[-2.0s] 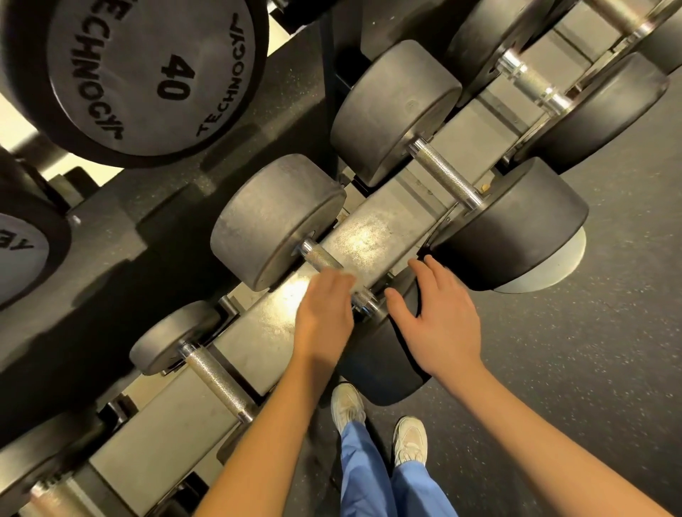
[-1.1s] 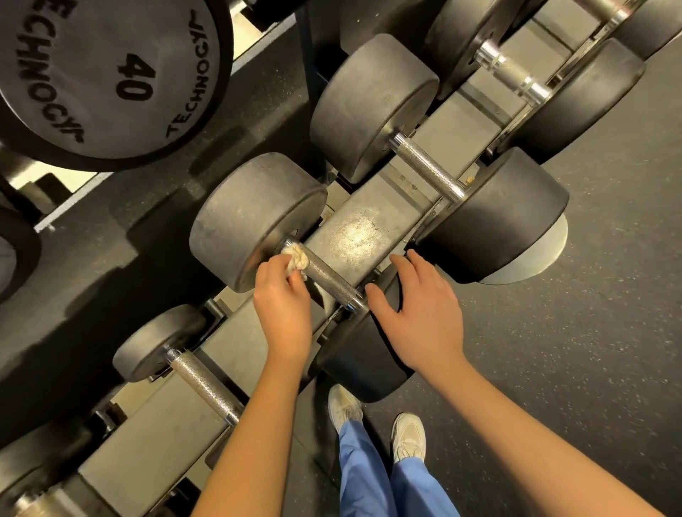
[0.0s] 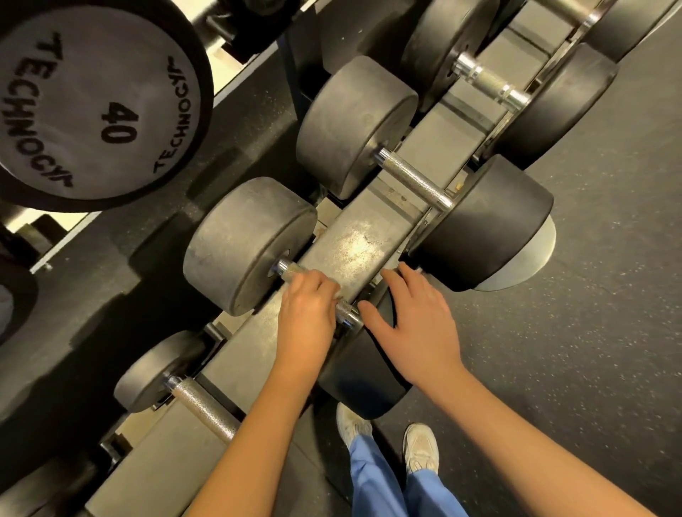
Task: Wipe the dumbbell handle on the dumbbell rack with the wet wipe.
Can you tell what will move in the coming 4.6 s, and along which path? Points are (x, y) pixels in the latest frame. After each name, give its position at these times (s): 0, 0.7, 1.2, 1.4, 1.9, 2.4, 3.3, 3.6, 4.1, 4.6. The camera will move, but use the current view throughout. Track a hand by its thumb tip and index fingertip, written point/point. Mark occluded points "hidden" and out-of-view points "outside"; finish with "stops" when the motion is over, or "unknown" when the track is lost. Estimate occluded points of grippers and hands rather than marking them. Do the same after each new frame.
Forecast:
crumpled white wet wipe: hidden (398, 182) (406, 163) (418, 173) (447, 198) (395, 152) (424, 181) (426, 177) (464, 124) (483, 71)
left hand: (332, 303)/(333, 297) (401, 182)/(402, 189) (398, 173)/(399, 164) (401, 182)/(406, 166) (427, 206)/(436, 197) (385, 176)/(386, 169) (413, 199)/(422, 185) (412, 194)/(415, 183) (458, 122)/(457, 127) (478, 68)/(476, 78)
right hand: (361, 300)/(378, 268) (470, 174)/(495, 145) (467, 174)/(493, 145) (467, 174)/(492, 146) (469, 174)/(494, 146) (470, 175)/(493, 147) (468, 172)/(492, 148) (468, 177)/(492, 150) (553, 97)/(578, 73) (545, 49)/(566, 46)

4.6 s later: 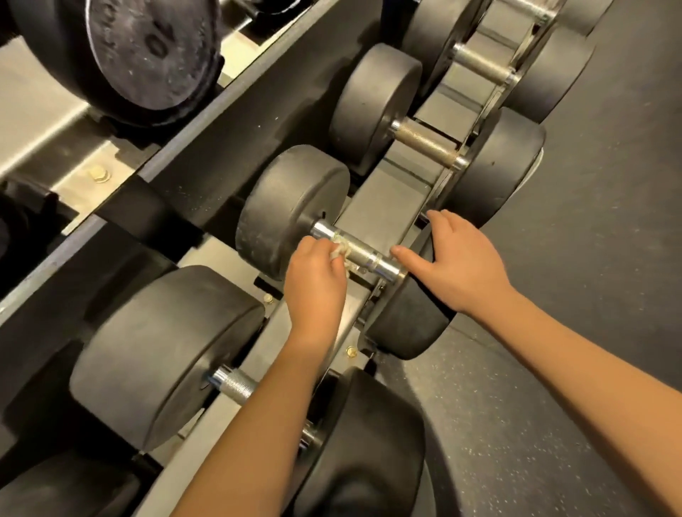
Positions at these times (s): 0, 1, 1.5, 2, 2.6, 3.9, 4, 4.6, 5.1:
crumpled white wet wipe: (340, 248) (367, 253) (379, 255) (366, 246) (342, 242) hidden hidden (411, 169) (413, 127)
left hand: (333, 247)/(334, 256) (345, 264)/(351, 249) (376, 263)/(376, 260) (355, 256)/(358, 252) (332, 249)/(335, 250) (362, 287)/(368, 270) (361, 288)/(368, 269) (404, 164)/(407, 172) (410, 131)/(406, 129)
right hand: (391, 246)/(427, 216) (399, 237)/(421, 212) (402, 242)/(419, 217) (401, 242)/(418, 216) (403, 241)/(417, 219) (405, 238)/(418, 215) (406, 237)/(420, 217) (479, 131)/(502, 125) (480, 120)/(504, 111)

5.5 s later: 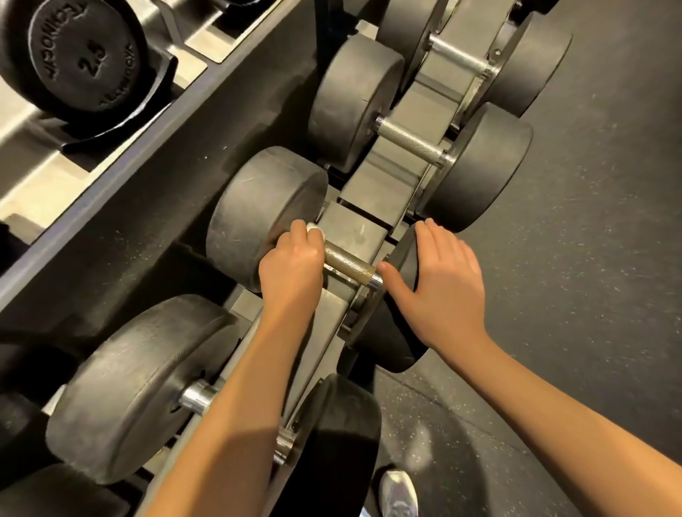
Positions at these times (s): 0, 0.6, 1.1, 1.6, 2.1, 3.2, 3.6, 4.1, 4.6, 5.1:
crumpled white wet wipe: (314, 229) (327, 240) (360, 264) (369, 265) (324, 241) (365, 262) (370, 262) (381, 207) (397, 127) (402, 125)
left hand: (305, 258)/(306, 246) (332, 254)/(325, 252) (351, 269)/(352, 263) (360, 274)/(361, 266) (313, 252)/(316, 247) (358, 270)/(357, 264) (363, 278)/(359, 271) (377, 205)/(371, 210) (397, 130)/(394, 136) (396, 137)/(395, 128)
right hand: (381, 256)/(418, 225) (382, 255)/(418, 222) (382, 255)/(418, 221) (382, 255)/(417, 223) (385, 254)/(417, 221) (387, 258)/(418, 225) (388, 256)/(416, 223) (463, 172)/(486, 140) (446, 159)/(477, 112) (447, 163)/(476, 119)

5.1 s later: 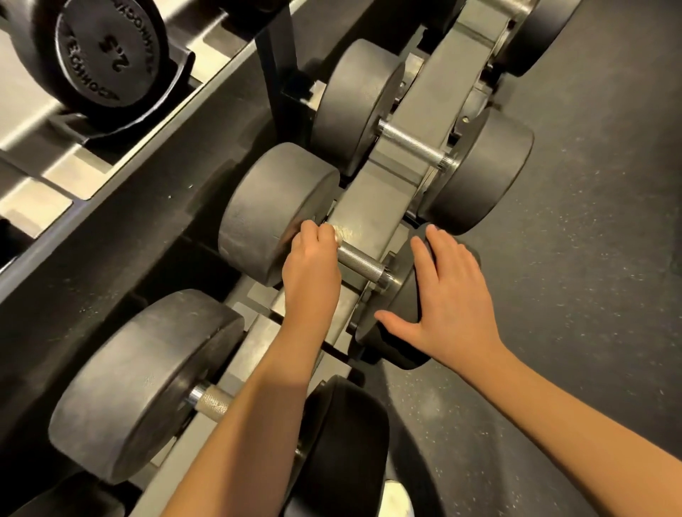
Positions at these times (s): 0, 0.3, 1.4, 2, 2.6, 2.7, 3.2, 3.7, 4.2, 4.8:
crumpled white wet wipe: (337, 237) (349, 243) (393, 264) (329, 239) (375, 267) (375, 275) (212, 271) outside outside outside
left hand: (330, 250)/(328, 242) (343, 279)/(351, 266) (379, 258)/(381, 256) (329, 248)/(325, 245) (361, 273)/(366, 266) (363, 278)/(366, 274) (209, 268)/(200, 279) outside outside outside
right hand: (378, 306)/(417, 243) (377, 305)/(418, 243) (389, 285)/(419, 240) (391, 285)/(422, 237) (393, 283)/(420, 239) (393, 284)/(420, 240) (310, 255)/(308, 232) outside outside outside

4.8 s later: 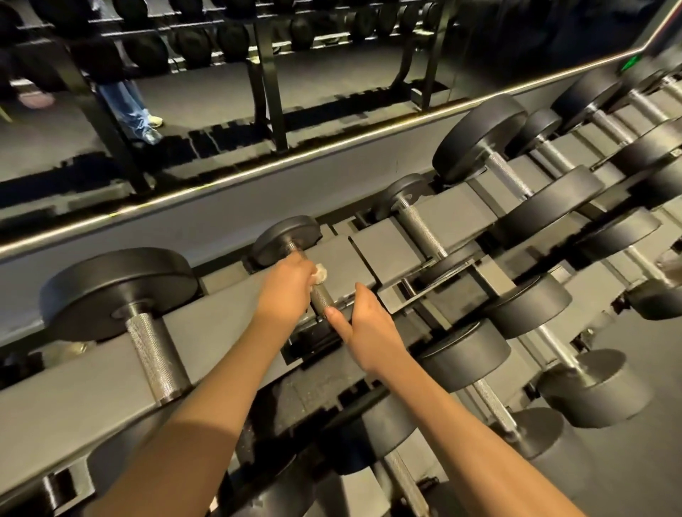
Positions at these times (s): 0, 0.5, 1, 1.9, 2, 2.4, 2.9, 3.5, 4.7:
crumpled white wet wipe: (319, 274) (307, 250) (326, 282) (409, 242) (427, 226) (426, 228) (414, 229) (424, 229) (418, 232)
left hand: (307, 274)/(309, 273) (290, 255)/(293, 255) (318, 276)/(317, 275) (380, 266)/(374, 254) (377, 265)/(367, 255) (384, 266)/(369, 264) (389, 266)/(373, 251) (388, 266)/(373, 259) (383, 266)/(371, 258)
right hand: (326, 307)/(356, 280) (328, 308)/(357, 281) (328, 307)/(357, 281) (417, 232)/(410, 233) (437, 213)/(429, 217) (434, 234)/(429, 229) (421, 234)/(415, 234) (424, 222)/(426, 227) (422, 226)/(426, 227)

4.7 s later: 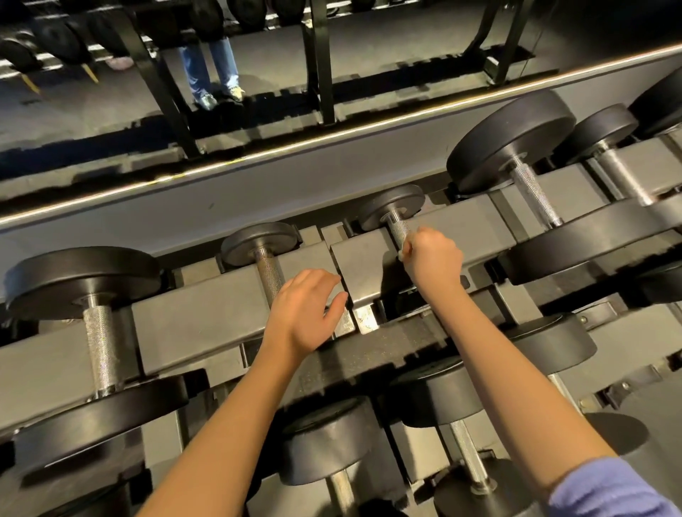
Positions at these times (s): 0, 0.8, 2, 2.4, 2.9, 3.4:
crumpled white wet wipe: (404, 252) (437, 333) outside hidden hidden hidden
left hand: (342, 291)/(338, 277) (336, 308)/(340, 304) outside unknown
right hand: (409, 246)/(416, 247) (428, 332)/(431, 337) outside unknown

